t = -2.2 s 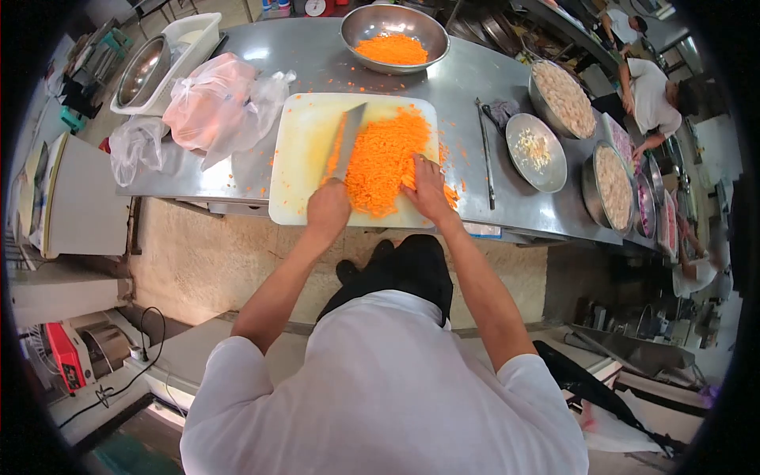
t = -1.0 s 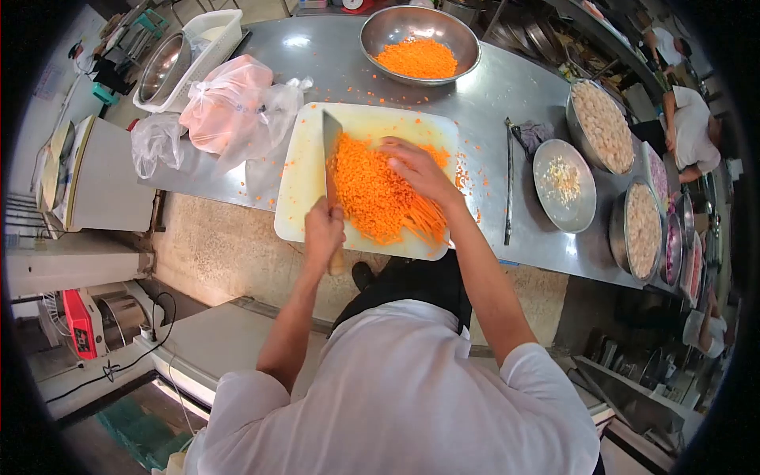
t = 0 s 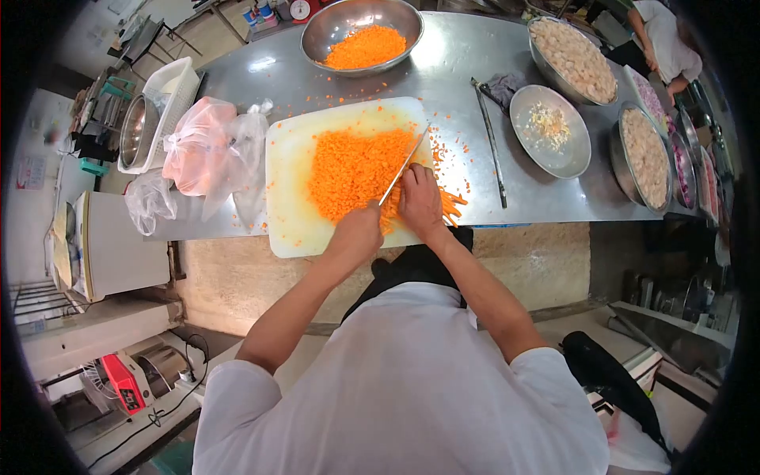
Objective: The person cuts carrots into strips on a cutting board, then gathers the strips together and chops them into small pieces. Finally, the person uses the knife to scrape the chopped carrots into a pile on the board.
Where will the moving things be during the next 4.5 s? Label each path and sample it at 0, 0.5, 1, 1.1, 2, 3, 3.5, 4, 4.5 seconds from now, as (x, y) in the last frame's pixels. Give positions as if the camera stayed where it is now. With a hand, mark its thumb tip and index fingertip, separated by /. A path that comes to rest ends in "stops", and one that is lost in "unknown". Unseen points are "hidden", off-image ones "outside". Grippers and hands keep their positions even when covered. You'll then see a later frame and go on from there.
steel cleaver with wooden handle: (403, 169) (402, 161) (401, 167) (401, 156) (386, 157) (414, 159) (408, 170) (380, 163) (352, 174)
pile of diced carrots: (354, 170) (354, 170) (354, 170) (354, 170) (354, 170) (354, 170) (354, 170) (343, 172) (333, 167)
bunch of carrot strips: (427, 198) (428, 197) (427, 198) (428, 198) (426, 202) (430, 204) (429, 204) (420, 209) (408, 213)
left hand: (372, 220)/(371, 214) (376, 209)/(373, 210) (384, 219)/(379, 221) (386, 203)/(380, 205) (364, 207)/(361, 205) (385, 208)/(384, 205) (386, 224)/(383, 221) (360, 212)/(352, 215) (319, 212)/(312, 207)
right hand: (404, 183)/(405, 174) (405, 181)/(406, 173) (406, 185)/(407, 177) (406, 186)/(407, 178) (415, 189)/(416, 172) (414, 187)/(414, 178) (415, 187)/(414, 180) (417, 182)/(418, 178) (399, 222)/(409, 183)

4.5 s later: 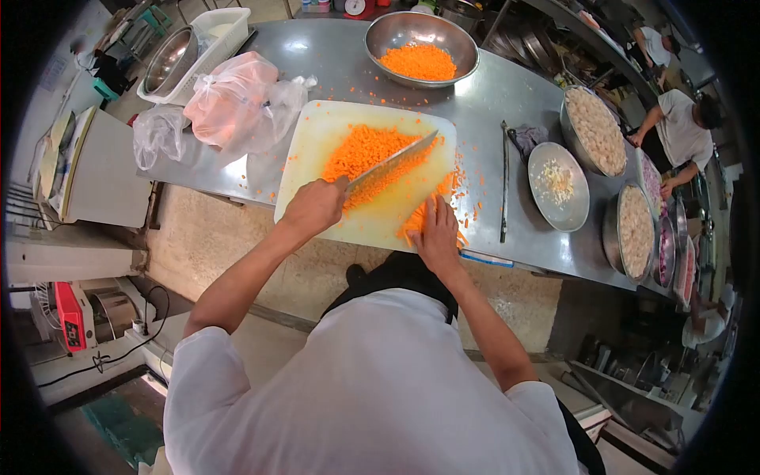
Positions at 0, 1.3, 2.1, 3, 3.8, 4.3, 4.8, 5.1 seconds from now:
steel cleaver with wooden handle: (386, 170) (304, 165) (276, 223) (382, 154) (426, 173) (416, 182) (418, 173) (423, 165)
bunch of carrot strips: (424, 221) (435, 203) (426, 204) (414, 208) (429, 215) stops
left hand: (344, 195)/(337, 189) (295, 204)/(294, 206) (284, 251)/(286, 251) (365, 203)/(361, 202) (394, 216)/(390, 214) (393, 230)/(387, 229) (399, 218)/(393, 219) (395, 211)/(393, 203)
right hand: (409, 229)/(430, 195) (405, 206)/(399, 203) (433, 211)/(440, 205) (408, 212)/(420, 181) (418, 201)/(420, 193) stops

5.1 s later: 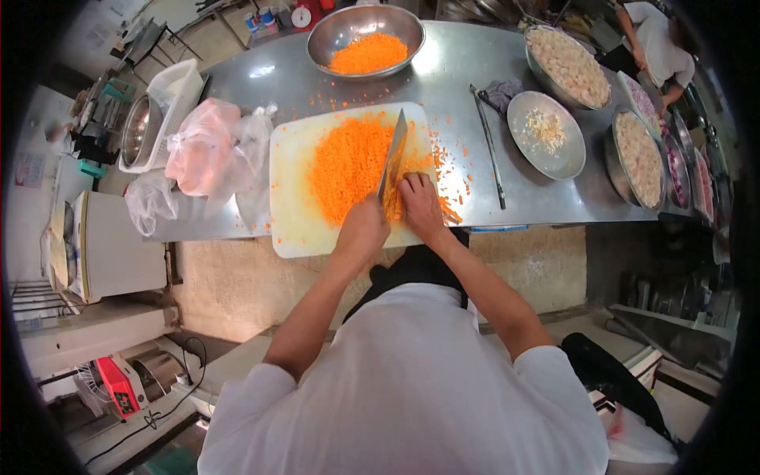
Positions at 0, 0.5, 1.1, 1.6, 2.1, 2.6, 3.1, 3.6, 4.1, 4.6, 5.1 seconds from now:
steel cleaver with wooden handle: (393, 157) (385, 160) (407, 166) (405, 163) (409, 160) (408, 162) (393, 155) (412, 160) (418, 163) (413, 166) (386, 156)
left hand: (379, 211)/(375, 203) (365, 216)/(362, 213) (377, 217)/(376, 212) (381, 213)/(376, 209) (389, 208)/(383, 207) (395, 214)/(391, 215) (374, 213)/(368, 211) (385, 208)/(380, 205) (395, 214)/(390, 213) (392, 218)/(387, 217) (369, 205)/(361, 202)
right hand: (405, 195)/(402, 185) (412, 186)/(410, 175) (409, 190)/(408, 181) (410, 188)/(408, 178) (412, 195)/(410, 186) (415, 193)/(411, 181) (422, 184)/(419, 173) (419, 194)/(417, 183) stops

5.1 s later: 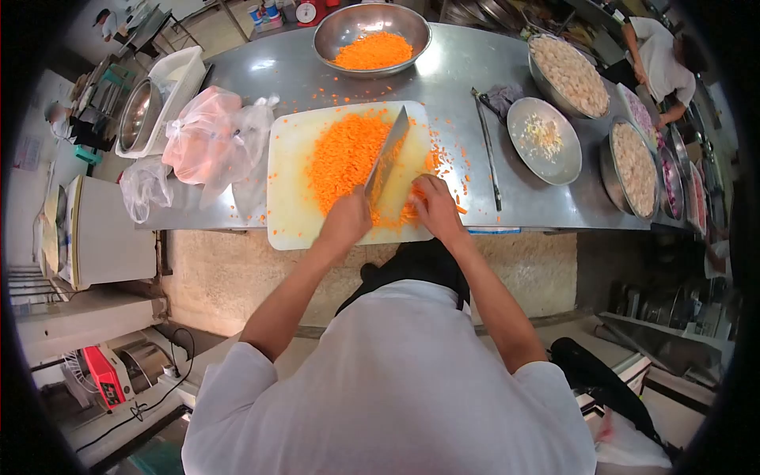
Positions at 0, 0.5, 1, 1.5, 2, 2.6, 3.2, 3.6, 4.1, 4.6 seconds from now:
steel cleaver with wooden handle: (387, 152) (351, 155) (318, 153) (275, 126) (285, 157) (307, 149) (383, 152) (392, 157) (398, 150) (397, 157)
pile of diced carrots: (350, 159) (344, 155) (346, 164) (334, 168) (351, 163) stops
bunch of carrot strips: (420, 204) (399, 197) (396, 193) (399, 198) (399, 198) (393, 195) (397, 194) stops
left hand: (368, 200)/(360, 197) (314, 204)/(310, 198) (294, 191)/(293, 184) (258, 166)/(254, 164) (267, 198)/(267, 190) (312, 203)/(310, 200) (358, 208)/(356, 203) (367, 207)/(365, 198) (378, 203)/(375, 197) (379, 207)/(374, 204)
right hand: (417, 196)/(418, 183) (395, 202)/(397, 175) (392, 176)/(390, 157) (354, 121)/(357, 108) (385, 157)/(387, 139) (392, 201)/(393, 173) (395, 193)/(394, 186) stops

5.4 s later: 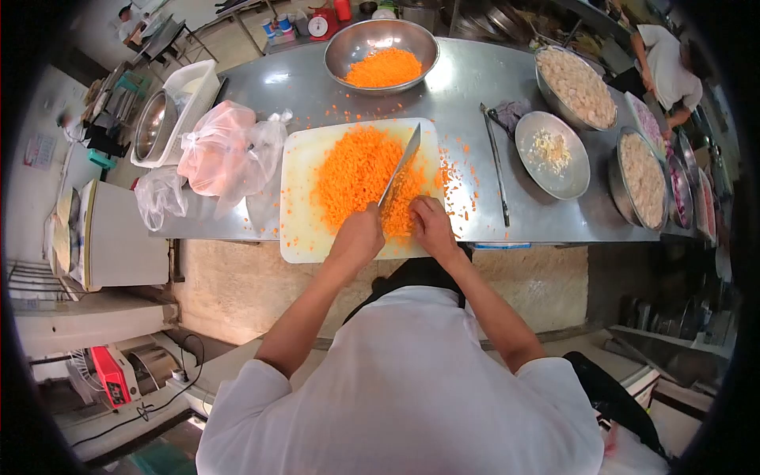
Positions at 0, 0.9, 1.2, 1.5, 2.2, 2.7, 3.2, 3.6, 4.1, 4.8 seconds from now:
steel cleaver with wooden handle: (400, 165) (416, 176) (416, 178) (415, 172) (418, 184) (425, 183) (429, 176) (417, 176) (429, 178) (430, 184)
left hand: (376, 220)/(374, 214) (399, 221)/(393, 220) (399, 224)/(393, 223) (393, 222)/(387, 219) (392, 235)/(390, 228) (402, 229)/(396, 227) (405, 220)/(400, 217) (387, 233)/(385, 224) (399, 228)/(396, 221) (407, 233)/(402, 229)
right hand: (416, 213)/(414, 206) (419, 219)/(416, 208) (420, 219)/(418, 209) (422, 220)/(421, 207) (423, 226)/(422, 215) (425, 226)/(421, 214) (427, 227)/(426, 217) (421, 227)/(423, 216) (428, 228)/(423, 216) (428, 228)/(425, 219)

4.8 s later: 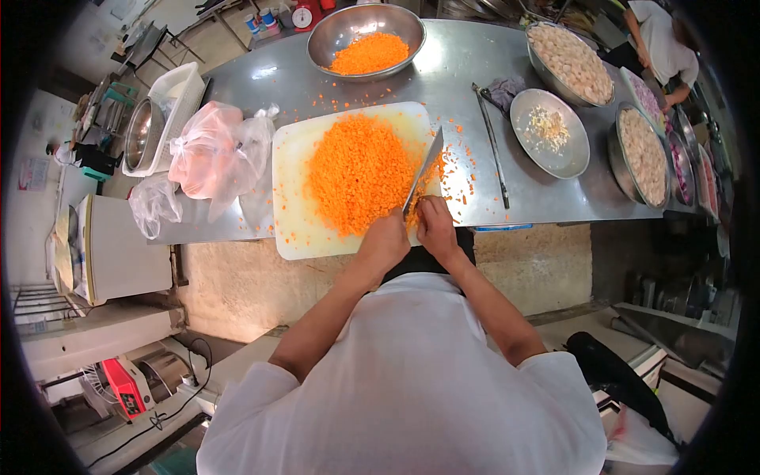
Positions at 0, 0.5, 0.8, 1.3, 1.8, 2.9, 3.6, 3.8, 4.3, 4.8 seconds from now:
steel cleaver with wooden handle: (424, 170) (412, 166) (417, 169) (430, 167) (419, 167) (426, 170) (436, 171) (438, 175) (443, 179) (450, 179)
left hand: (403, 222)/(398, 218) (385, 216)/(381, 213) (389, 219)/(385, 216) (405, 220)/(403, 215) (394, 220)/(389, 216) (398, 221)/(396, 221) (413, 219)/(408, 218) (413, 224)/(409, 222) (418, 225)/(414, 222) (421, 225)/(421, 216)
right hand: (425, 215)/(421, 206) (429, 217)/(425, 209) (430, 212)/(424, 205) (429, 213)/(424, 209) (433, 220)/(429, 213) (435, 221)/(432, 218) (434, 216)/(428, 213) (434, 217)/(431, 214) (440, 218)/(436, 215) (453, 212)/(451, 207)

